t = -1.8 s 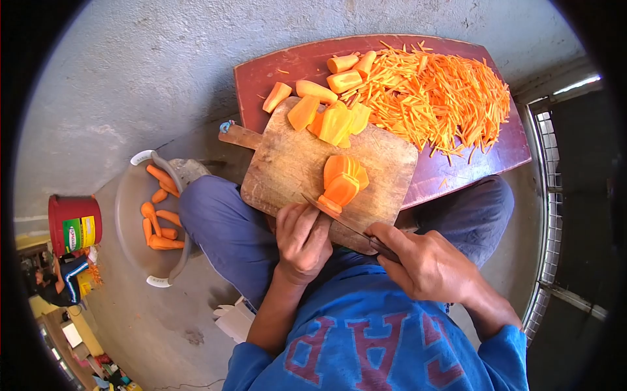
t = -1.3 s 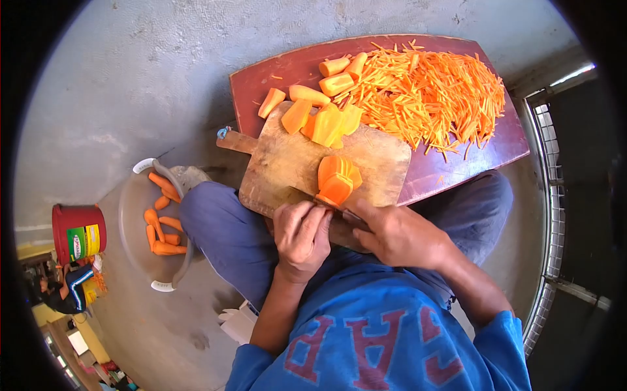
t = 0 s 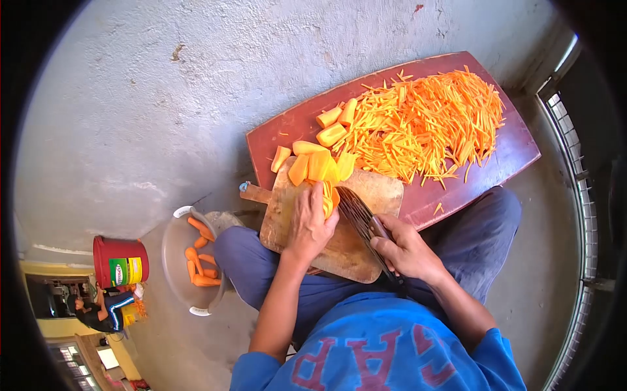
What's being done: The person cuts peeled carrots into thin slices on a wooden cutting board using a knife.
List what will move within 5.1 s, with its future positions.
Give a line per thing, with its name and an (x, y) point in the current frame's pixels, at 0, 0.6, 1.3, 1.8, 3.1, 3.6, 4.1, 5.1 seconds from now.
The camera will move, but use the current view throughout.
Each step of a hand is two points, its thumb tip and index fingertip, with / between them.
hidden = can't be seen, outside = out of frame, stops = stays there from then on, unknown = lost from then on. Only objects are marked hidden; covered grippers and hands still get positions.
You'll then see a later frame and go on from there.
kitchen knife with dark handle: (369, 230) (381, 209) (391, 216) (389, 216) (365, 253) (353, 236) (359, 250) (354, 247)
stack of carrot slices: (328, 197) (326, 174) (316, 180) stops
peeled carrot chunk: (328, 116) (328, 116) (332, 113) (321, 124) (335, 229) stops
left hand: (333, 209)/(320, 180) (333, 192)/(324, 158) (333, 116)/(327, 104) (320, 126)/(318, 110) (333, 241)/(334, 231) (340, 242)/(339, 231) (329, 242)/(334, 232) (331, 243)/(335, 234)
right hand: (373, 241)/(367, 229) (392, 228)/(386, 216) (400, 217)/(398, 216) (401, 217)/(395, 215) (395, 285)/(385, 252) (378, 263)/(368, 238) (394, 283)/(380, 251) (387, 275)/(373, 247)

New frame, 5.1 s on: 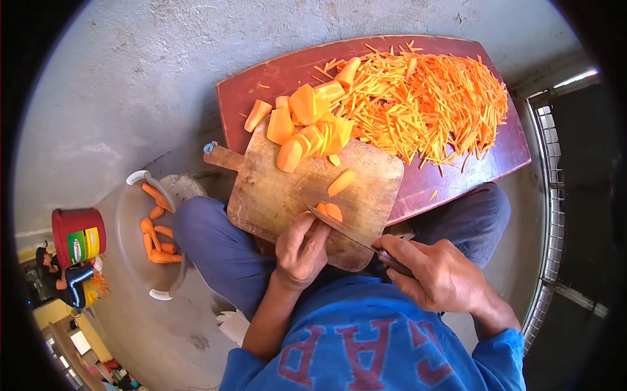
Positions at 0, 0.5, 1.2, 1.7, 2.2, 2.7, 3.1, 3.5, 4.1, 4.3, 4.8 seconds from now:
kitchen knife with dark handle: (357, 240) (349, 235) (360, 245) (335, 218) (351, 237) (346, 241) (334, 219) (348, 242) (327, 219) (337, 220) (344, 236)
right hand: (394, 276)/(381, 242) (386, 272)/(372, 239) (396, 279)/(384, 249) (365, 244)/(350, 213) (387, 273)/(374, 239) (383, 276)/(371, 243) (364, 248)/(349, 215) (385, 278)/(371, 243) (362, 252)/(347, 220) (369, 254)/(357, 220) (381, 275)/(366, 236)

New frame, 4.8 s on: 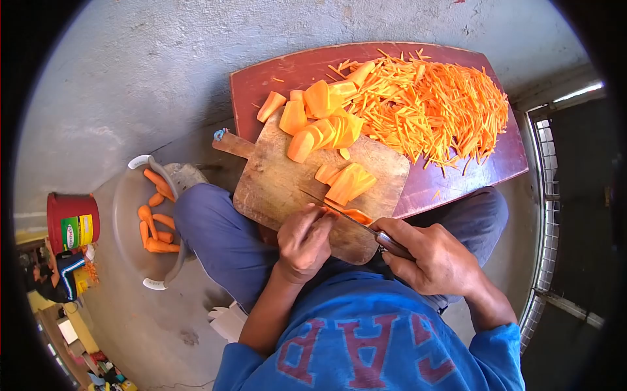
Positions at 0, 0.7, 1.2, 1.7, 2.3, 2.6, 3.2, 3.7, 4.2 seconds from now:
kitchen knife with dark handle: (356, 223) (343, 210) (360, 225) (358, 228) (340, 208) (352, 214) (351, 221) (336, 213) (363, 181)
left hand: (321, 221)/(333, 212) (325, 219)/(334, 211) (323, 218)/(332, 212) (322, 220)/(332, 212) (331, 217)/(335, 212) (326, 218)/(331, 214) (322, 219)/(330, 216) (324, 220)/(332, 214) (338, 211)/(334, 196)
right hand: (390, 263)/(377, 224) (373, 239)/(360, 212) (393, 263)/(382, 229) (394, 264)/(381, 230) (369, 237)/(357, 210) (382, 250)/(370, 215) (383, 255)/(371, 225) (365, 245)/(350, 212) (385, 221)/(376, 193)

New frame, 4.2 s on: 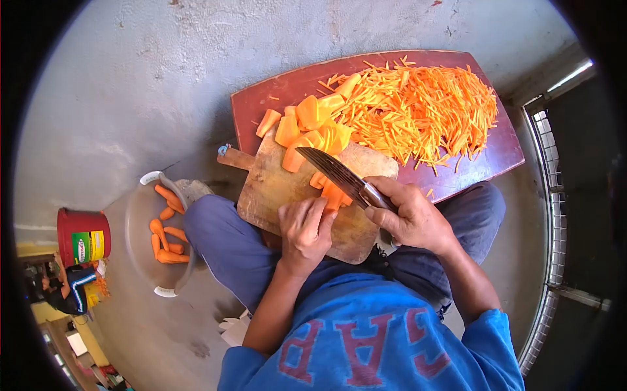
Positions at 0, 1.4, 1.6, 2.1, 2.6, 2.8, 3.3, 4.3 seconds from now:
kitchen knife with dark handle: (348, 181) (384, 187) (389, 189) (391, 190) (373, 214) (363, 231) (366, 245) (360, 238)
peeled carrot chunk: (334, 194) (316, 153) (313, 164) stops
tapered peeled carrot chunk: (267, 122) (267, 122) (270, 120) (258, 122) (323, 208) (324, 213) stops
left hand: (331, 213)/(326, 199) (332, 156)/(302, 110) (281, 117)/(265, 102) (264, 117)/(251, 102) (326, 211)/(320, 196) (333, 220)/(326, 208) (325, 229)/(328, 219) (325, 231)/(327, 219)
right hand: (371, 216)/(362, 191) (397, 212)/(390, 182) (400, 209)/(394, 180) (399, 218)/(396, 177) (391, 251)/(387, 216) (384, 262)/(378, 228) (387, 283)/(384, 241) (387, 272)/(377, 237)

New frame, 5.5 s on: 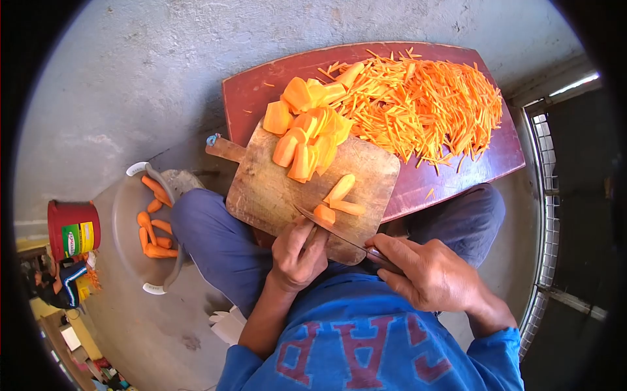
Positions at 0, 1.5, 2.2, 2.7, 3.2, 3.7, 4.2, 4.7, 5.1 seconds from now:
kitchen knife with dark handle: (348, 239) (362, 250) (341, 218) (358, 247) (336, 223) (359, 248) (332, 226) (340, 215) (353, 242)
right hand: (383, 279)/(373, 240) (398, 285)/(388, 253) (369, 252)/(357, 218) (392, 284)/(382, 252) (363, 252)/(351, 220) (391, 287)/(380, 248) (363, 255)/(350, 227) (369, 246)/(357, 214) (382, 278)/(372, 241)

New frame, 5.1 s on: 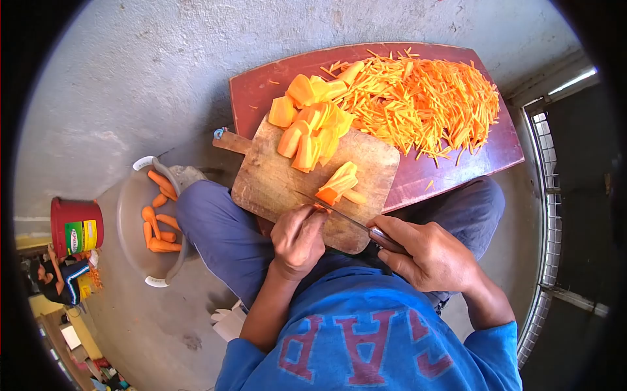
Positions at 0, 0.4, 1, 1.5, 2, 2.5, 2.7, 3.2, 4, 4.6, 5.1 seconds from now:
kitchen knife with dark handle: (355, 223) (350, 224) (339, 210) (347, 223) (354, 220) (352, 224) (355, 222) (345, 230) (343, 240) (326, 212) (393, 187)
left hand: (315, 217)/(324, 210) (315, 218)/(323, 210) (320, 212)/(318, 209) (317, 216)/(317, 212) (324, 215)/(322, 208) (319, 216)/(320, 208) (308, 213)/(304, 206) (299, 215)/(298, 209) (300, 214)/(296, 205) (306, 211)/(298, 201) (343, 216)/(318, 173)
right hand: (383, 259)/(373, 222) (381, 261)/(372, 225) (368, 241)/(356, 209) (373, 258)/(364, 221) (374, 252)/(369, 222) (373, 256)/(365, 228) (373, 256)/(366, 226) (364, 266)/(359, 234) (366, 274)/(356, 236) (348, 244)/(342, 215) (406, 226)/(404, 202)

